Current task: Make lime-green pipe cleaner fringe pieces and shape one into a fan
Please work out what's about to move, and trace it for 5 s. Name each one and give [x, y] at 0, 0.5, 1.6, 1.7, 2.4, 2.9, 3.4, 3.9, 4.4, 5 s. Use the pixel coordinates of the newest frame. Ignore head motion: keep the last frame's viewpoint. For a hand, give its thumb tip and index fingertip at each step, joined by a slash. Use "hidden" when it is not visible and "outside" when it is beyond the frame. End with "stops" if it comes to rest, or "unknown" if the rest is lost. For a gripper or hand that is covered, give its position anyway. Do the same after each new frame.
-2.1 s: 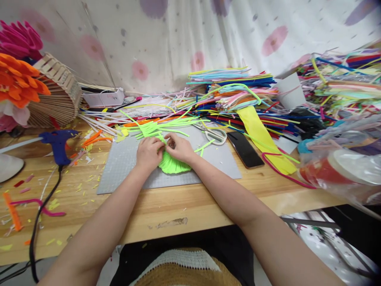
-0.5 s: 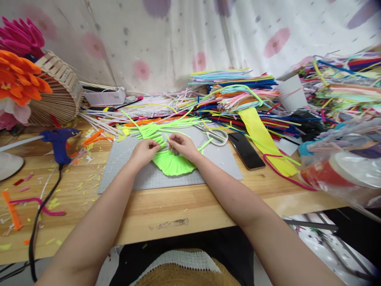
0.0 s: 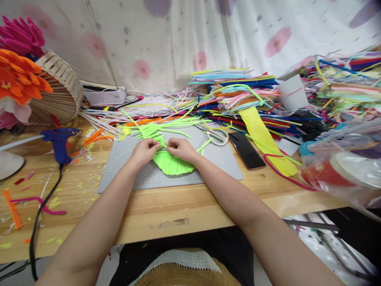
left hand: [161, 145]/[159, 148] [163, 147]/[162, 147] [165, 147]/[168, 148] [165, 147]/[169, 147] [157, 144]/[158, 143] [153, 147]/[159, 144] [154, 149]/[163, 147] [160, 144]/[162, 142] [160, 149]/[161, 149] [161, 145]/[161, 144]
right hand: [169, 149]/[170, 151] [166, 147]/[168, 149] [179, 125]/[180, 129] [178, 125]/[178, 130] [169, 135]/[172, 137] [170, 134]/[172, 137] [171, 137]/[171, 139] [172, 136]/[172, 140] [171, 135]/[171, 135] [166, 145]/[169, 148]

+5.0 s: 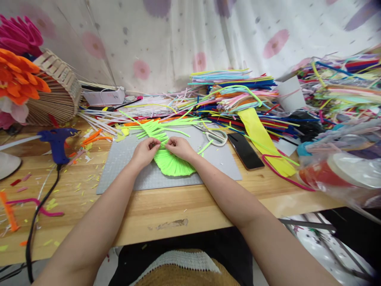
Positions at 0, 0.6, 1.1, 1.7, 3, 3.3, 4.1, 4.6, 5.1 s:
right hand: [165, 146]/[169, 149] [165, 147]/[168, 150] [165, 142]/[168, 141] [167, 137]/[168, 142] [170, 136]/[171, 137] [168, 137]/[170, 138] [168, 140]/[168, 140] [167, 147]/[167, 149] [165, 142]/[165, 141]

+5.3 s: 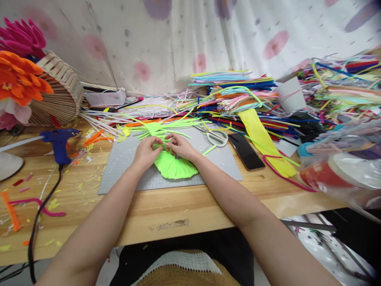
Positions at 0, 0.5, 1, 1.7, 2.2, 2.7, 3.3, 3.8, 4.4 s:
lime-green pipe cleaner fringe fan: [167, 161] [170, 161] [171, 159] [172, 160] [172, 159] [177, 161] [177, 162] [169, 159] [169, 161]
left hand: [161, 147]/[162, 144] [163, 150]/[162, 128] [161, 151]/[168, 138] [166, 152]/[173, 151] [169, 147]/[169, 140] [184, 164]/[174, 145] [183, 163]/[174, 146] [164, 146]/[167, 144] [167, 147]/[168, 145]
right hand: [164, 144]/[164, 140] [166, 137]/[167, 141] [177, 129]/[174, 134] [170, 138]/[174, 140] [170, 137]/[174, 140] [170, 136]/[173, 138] [170, 126]/[173, 129] [175, 129]/[178, 132] [173, 129]/[176, 133]

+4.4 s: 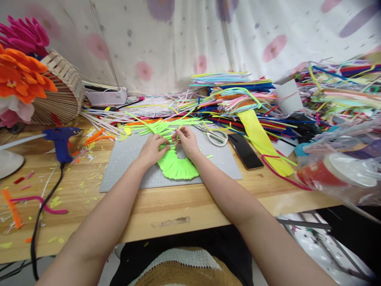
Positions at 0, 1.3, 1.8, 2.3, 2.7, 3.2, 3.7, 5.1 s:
left hand: [168, 146]/[169, 145] [164, 143]/[165, 143] [168, 145]/[171, 144] [168, 145]/[172, 144] [170, 145]/[171, 143] [173, 148]/[176, 149] [169, 147]/[171, 145] [167, 146]/[167, 144]
right hand: [175, 128]/[177, 132] [171, 145]/[174, 148] [168, 138]/[169, 142] [180, 124]/[180, 129] [169, 136]/[171, 135] [176, 128]/[177, 128] [179, 129]/[182, 130] [169, 144]/[171, 144]

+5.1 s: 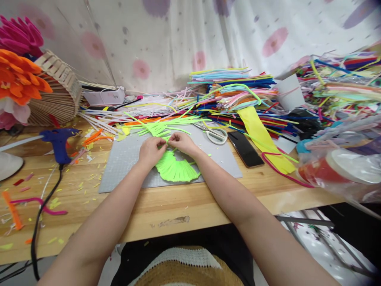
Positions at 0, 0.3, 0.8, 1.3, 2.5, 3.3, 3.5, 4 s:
left hand: [165, 145]/[165, 144] [167, 145]/[170, 144] [168, 149]/[173, 150] [163, 145]/[166, 141] [162, 143]/[164, 142] [168, 147]/[170, 148] [166, 148]/[171, 147] [171, 149]/[170, 151]
right hand: [168, 143]/[170, 143] [167, 138]/[168, 141] [180, 121]/[182, 125] [168, 132]/[172, 129] [169, 145]/[171, 148] [181, 123]/[180, 128] [186, 122]/[184, 127] [183, 123]/[183, 127]

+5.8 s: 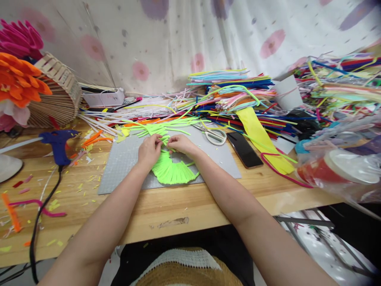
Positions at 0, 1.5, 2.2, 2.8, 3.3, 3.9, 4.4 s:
left hand: [161, 143]/[162, 139] [158, 148]/[162, 144] [162, 149]/[164, 149] [160, 144]/[162, 144] [164, 146]/[165, 146] stops
right hand: [168, 147]/[168, 148] [171, 132]/[178, 128] [169, 132]/[173, 137] [167, 147]/[169, 151] [164, 139]/[165, 145] [177, 127]/[180, 131] [166, 138]/[169, 142]

